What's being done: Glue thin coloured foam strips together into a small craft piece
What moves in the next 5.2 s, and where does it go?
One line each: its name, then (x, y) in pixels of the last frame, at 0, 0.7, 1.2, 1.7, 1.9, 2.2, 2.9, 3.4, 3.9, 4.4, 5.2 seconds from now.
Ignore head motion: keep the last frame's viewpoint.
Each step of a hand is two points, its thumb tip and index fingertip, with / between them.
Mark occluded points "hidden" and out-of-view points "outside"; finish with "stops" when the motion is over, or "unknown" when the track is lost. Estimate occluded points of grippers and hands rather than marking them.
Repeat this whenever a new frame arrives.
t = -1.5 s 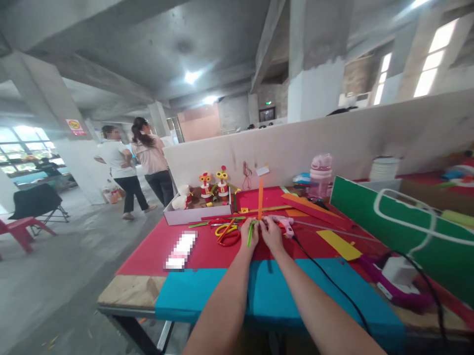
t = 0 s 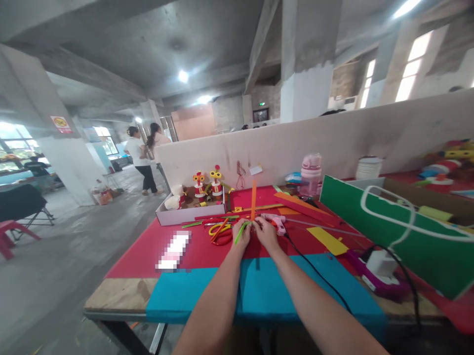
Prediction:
lime green foam strip: (241, 232) (241, 231) (242, 231) (242, 233) (241, 231) (240, 231) (238, 229) (237, 228) (234, 221) (237, 216) (245, 202)
orange foam strip: (253, 198) (254, 197) (254, 199) (256, 200) (257, 200) (257, 200) (259, 200) (260, 201) (261, 202) (262, 201) (276, 211)
left hand: (250, 224)/(252, 225) (251, 223)/(253, 225) (251, 224)/(253, 226) (251, 224)/(253, 226) (252, 224)/(253, 226) (252, 224)/(254, 225) (252, 223)/(253, 225) (251, 222)/(252, 224) (250, 219)/(250, 223) (243, 215)/(242, 222) (257, 222)/(256, 223)

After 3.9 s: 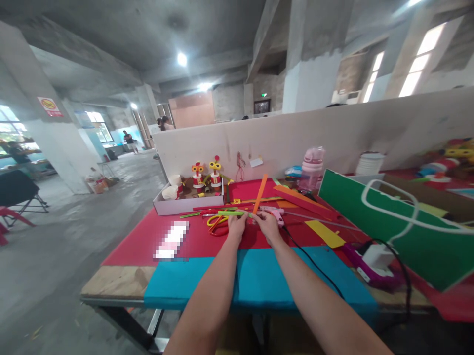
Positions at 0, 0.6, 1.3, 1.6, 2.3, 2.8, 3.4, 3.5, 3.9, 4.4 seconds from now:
lime green foam strip: (233, 213) (236, 208) (244, 194) (240, 199) (241, 195) (241, 196) (244, 196) (243, 195) (253, 192) (254, 195)
orange foam strip: (260, 194) (262, 193) (275, 203) (273, 203) (274, 204) (270, 206) (240, 233) (240, 233) (233, 215) (229, 216)

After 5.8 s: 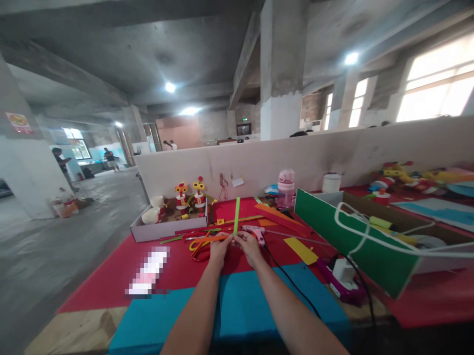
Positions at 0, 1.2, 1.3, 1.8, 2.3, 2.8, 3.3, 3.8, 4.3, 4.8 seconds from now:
lime green foam strip: (237, 216) (237, 217) (237, 216) (238, 217) (253, 220) (251, 228) (252, 226) (249, 225) (243, 232) (224, 254)
orange foam strip: (215, 239) (212, 236) (212, 236) (211, 233) (221, 218) stops

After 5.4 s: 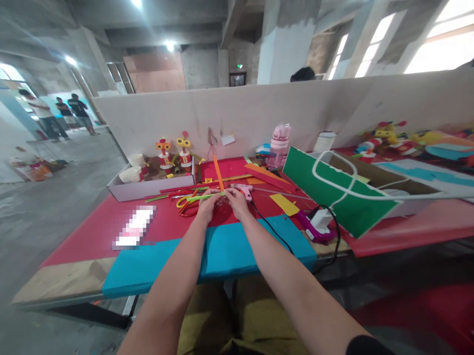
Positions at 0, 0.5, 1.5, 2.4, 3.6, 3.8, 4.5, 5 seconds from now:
lime green foam strip: (202, 197) (201, 197) (202, 193) (209, 178) (213, 177) (214, 178) (223, 170) (221, 170)
orange foam strip: (218, 173) (222, 172) (223, 173) (237, 181) (236, 188) (239, 186) (246, 187) (245, 187)
small yellow foam scrap: (208, 180) (208, 180) (208, 180) (208, 180) (208, 180) (208, 180) (207, 171) (206, 165)
left hand: (222, 193)/(219, 192) (221, 194)/(216, 195) (221, 193)/(217, 194) (222, 192)/(219, 194) (221, 193)/(218, 195) (221, 193)/(219, 195) (212, 176)/(215, 175) (209, 168)/(208, 167)

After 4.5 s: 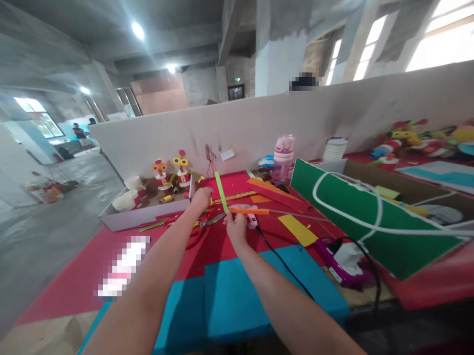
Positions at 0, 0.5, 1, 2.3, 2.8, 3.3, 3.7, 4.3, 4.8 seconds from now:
small yellow foam scrap: (204, 195) (203, 188) outside hidden hidden hidden hidden hidden hidden
left hand: (211, 198)/(214, 197) (207, 190)/(205, 189) (172, 317)/(186, 316) (201, 250)/(204, 253) (203, 259)/(200, 265) (221, 222)/(224, 221) (222, 219)/(221, 222) stops

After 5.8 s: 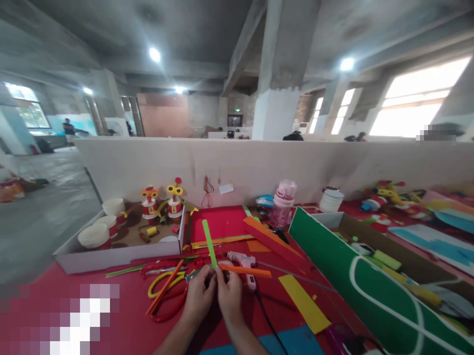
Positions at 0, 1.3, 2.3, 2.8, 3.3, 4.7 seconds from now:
lime green foam strip: (210, 245) (204, 269) (201, 265) (201, 266) (197, 267) (198, 269)
orange foam strip: (247, 271) (241, 294) (239, 288) (239, 290) (240, 293) (215, 311)
left hand: (215, 275)/(216, 281) (203, 307)/(209, 299) (204, 295)/(205, 289) (205, 297)/(203, 286) (203, 295)/(202, 289) (208, 306)/(205, 298)
right hand: (218, 266)/(215, 267) (210, 299)/(207, 301) (209, 294)/(209, 294) (209, 296)/(208, 298) unknown

